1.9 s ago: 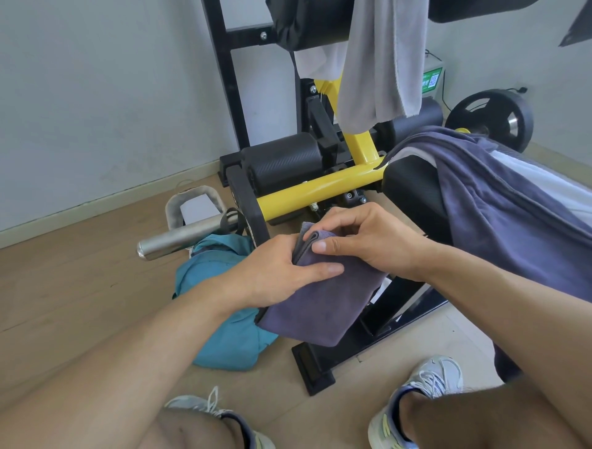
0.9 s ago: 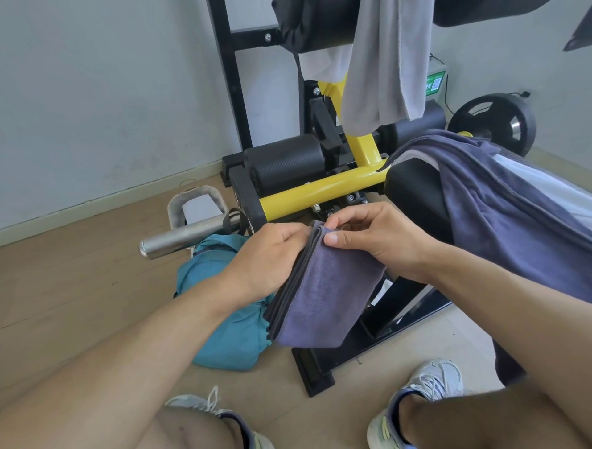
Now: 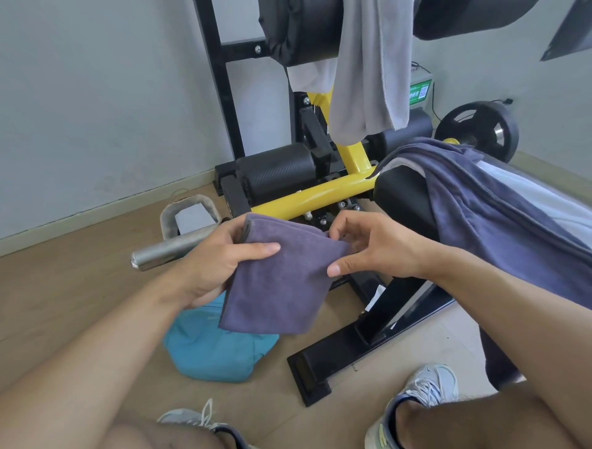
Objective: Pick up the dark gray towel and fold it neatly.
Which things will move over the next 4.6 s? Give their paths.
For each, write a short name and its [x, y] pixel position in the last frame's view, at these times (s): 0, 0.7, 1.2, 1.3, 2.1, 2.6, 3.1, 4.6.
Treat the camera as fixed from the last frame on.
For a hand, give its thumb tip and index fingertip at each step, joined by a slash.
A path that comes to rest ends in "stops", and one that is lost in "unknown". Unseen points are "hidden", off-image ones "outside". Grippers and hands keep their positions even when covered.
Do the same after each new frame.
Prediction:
dark gray towel: [280, 275] [302, 251] [305, 226] [315, 220] [316, 264] [320, 265] [333, 279] [318, 240]
left hand: [287, 255]/[284, 233] [277, 221]/[285, 217] [269, 230]/[276, 220] [280, 239]/[286, 227] [285, 247]/[295, 238] [305, 263]/[289, 252] [322, 263]/[311, 247] [317, 236]/[295, 196]
right hand: [329, 269]/[332, 246] [315, 259]/[308, 252] [333, 225]/[329, 214] [341, 203]/[338, 197] [334, 284]/[324, 237] [334, 275]/[334, 255] [310, 292]/[311, 270] [323, 218]/[341, 190]

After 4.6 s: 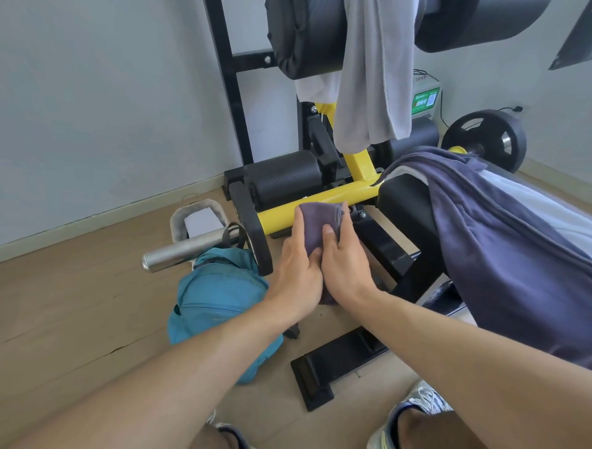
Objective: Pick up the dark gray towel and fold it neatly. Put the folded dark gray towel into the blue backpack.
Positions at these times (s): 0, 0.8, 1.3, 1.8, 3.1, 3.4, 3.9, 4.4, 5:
dark gray towel: [321, 245] [285, 264] [257, 276] [254, 273] [236, 351] [222, 340] [270, 344] [324, 329] [362, 324]
blue backpack: [224, 310] [224, 310] [224, 310] [222, 300] [165, 350] [197, 318] [209, 322] [241, 339] [257, 347]
left hand: [320, 242]/[299, 203] [274, 233]/[270, 224] [224, 273]/[222, 273] [227, 249]/[237, 258] [195, 251]/[199, 257] [208, 246]/[206, 250] [246, 267]/[230, 278] [289, 276]/[272, 292] [269, 303]/[256, 301]
right hand: [326, 224]/[344, 197] [293, 238]/[306, 225] [260, 259]/[268, 241] [258, 263]/[262, 243] [212, 326]/[225, 320] [205, 310]/[209, 309] [251, 324]/[258, 321] [300, 319]/[298, 270] [353, 316]/[358, 308]

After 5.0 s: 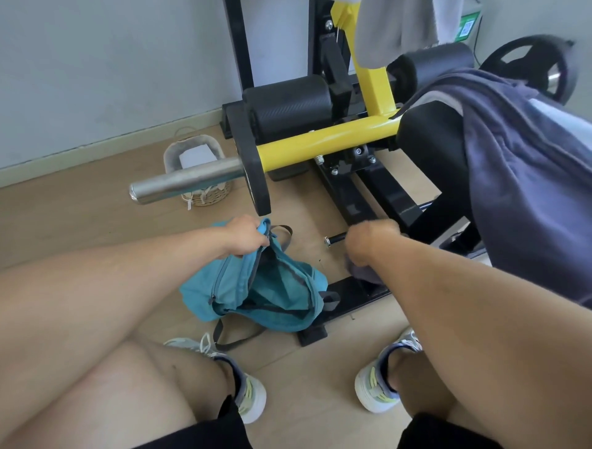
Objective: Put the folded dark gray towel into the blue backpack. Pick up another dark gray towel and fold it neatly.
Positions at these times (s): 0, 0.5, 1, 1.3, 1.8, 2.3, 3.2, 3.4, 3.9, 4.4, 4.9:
dark gray towel: [364, 268] [275, 291] [269, 277] [251, 272] [243, 291] [274, 309] hidden hidden hidden hidden hidden
blue backpack: [252, 280] [241, 274] [246, 265] [248, 260] [242, 262] [238, 265] [234, 270] [240, 273] [241, 272] [240, 284] [262, 292]
dark gray towel with logo: [523, 176] [523, 176] [523, 176] [523, 176] [523, 176] [523, 176] [523, 176] [523, 176] [523, 176] [523, 176] outside
left hand: [267, 242]/[253, 238] [257, 243]/[243, 248] [236, 234]/[226, 245] [237, 258]/[228, 255] [225, 236]/[216, 231] [220, 238]/[212, 233] [216, 239]/[211, 234] [202, 244]/[201, 238] [207, 243]/[211, 235] [247, 238]/[245, 228] [377, 203]/[384, 185]
right hand: [355, 259]/[361, 252] [273, 276]/[282, 260] [274, 264]/[279, 253] [245, 264]/[262, 245] [232, 281]/[236, 272] [268, 275]/[284, 274] [256, 281]/[262, 251] [279, 280]/[295, 245] [255, 272]/[267, 254] [295, 230]/[299, 206] [479, 136]/[500, 95]

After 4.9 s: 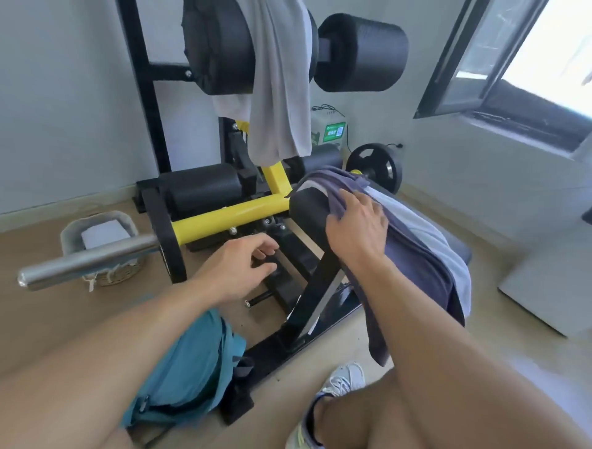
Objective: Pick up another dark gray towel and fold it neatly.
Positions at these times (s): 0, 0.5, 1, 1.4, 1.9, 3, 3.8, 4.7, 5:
dark gray towel with logo: [393, 255] [381, 257] [356, 271] [269, 285] [241, 271] [203, 276] [241, 286] [241, 292] [224, 294]
left hand: [275, 264]/[279, 250] [300, 261]/[304, 239] [282, 206]/[262, 151] [220, 195]/[237, 197] [220, 222]/[222, 240] [217, 232]/[222, 222] [218, 229]/[229, 209] [231, 231]/[234, 214] [222, 225]/[224, 213]
right hand: [334, 213]/[342, 188] [383, 210]/[379, 206] [314, 170]/[309, 170] [271, 219]/[273, 218] [236, 245]/[241, 244] [240, 235]/[220, 213] [230, 226]/[231, 224] [230, 235]/[247, 231] [235, 263]/[247, 257]

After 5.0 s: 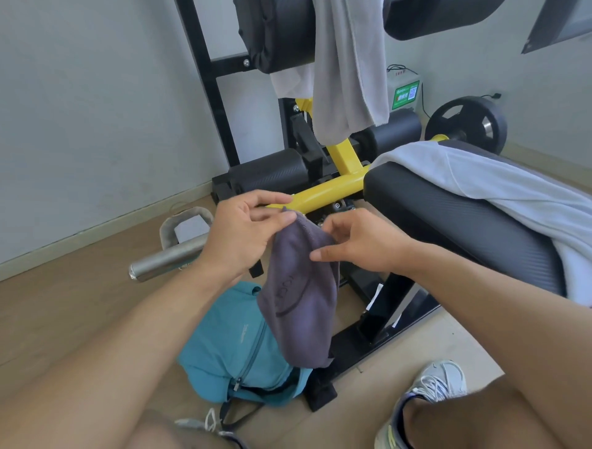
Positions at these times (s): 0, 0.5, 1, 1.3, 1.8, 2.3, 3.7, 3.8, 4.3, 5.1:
dark gray towel with logo: [301, 292] [297, 276] [304, 281] [305, 278] [305, 281] [313, 280] [315, 292] [311, 289] [315, 285] [312, 310]
left hand: [292, 216]/[293, 202] [222, 219]/[221, 213] [215, 226]/[215, 221] [221, 227]/[222, 223] [224, 221]/[223, 212] [246, 218]/[242, 210] [311, 239]/[308, 216] [299, 239]/[299, 217] [286, 241]/[294, 229] [281, 243]/[287, 251]
right hand: [309, 256]/[321, 249] [353, 251]/[360, 244] [352, 231]/[381, 226] [358, 270]/[359, 259] [350, 273]/[361, 265] [361, 235]/[356, 222] [320, 247]/[329, 238] [333, 252]/[349, 243] [330, 258]/[336, 240] [298, 286]/[308, 287]

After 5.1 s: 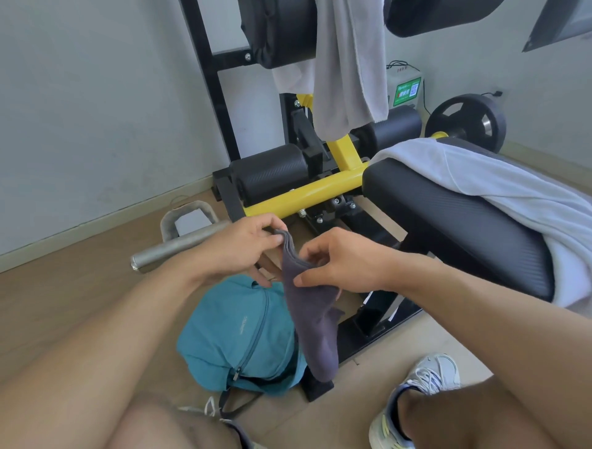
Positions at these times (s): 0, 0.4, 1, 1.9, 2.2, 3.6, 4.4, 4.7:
dark gray towel with logo: [310, 301] [272, 288] [296, 283] [284, 254] [281, 252] [299, 292] stops
left hand: [281, 236]/[286, 244] [289, 258]/[294, 226] [302, 238]/[309, 217] [223, 201]/[229, 200] [246, 201]/[252, 221] [314, 234]/[320, 241] [322, 235]/[321, 232] [307, 221]/[315, 227]
right hand: [296, 278]/[307, 278] [320, 302]/[306, 286] [308, 264]/[304, 252] [348, 269]/[346, 266] [324, 236]/[337, 233] [314, 235]/[320, 233] [313, 226]/[319, 228] [315, 226]/[316, 229]

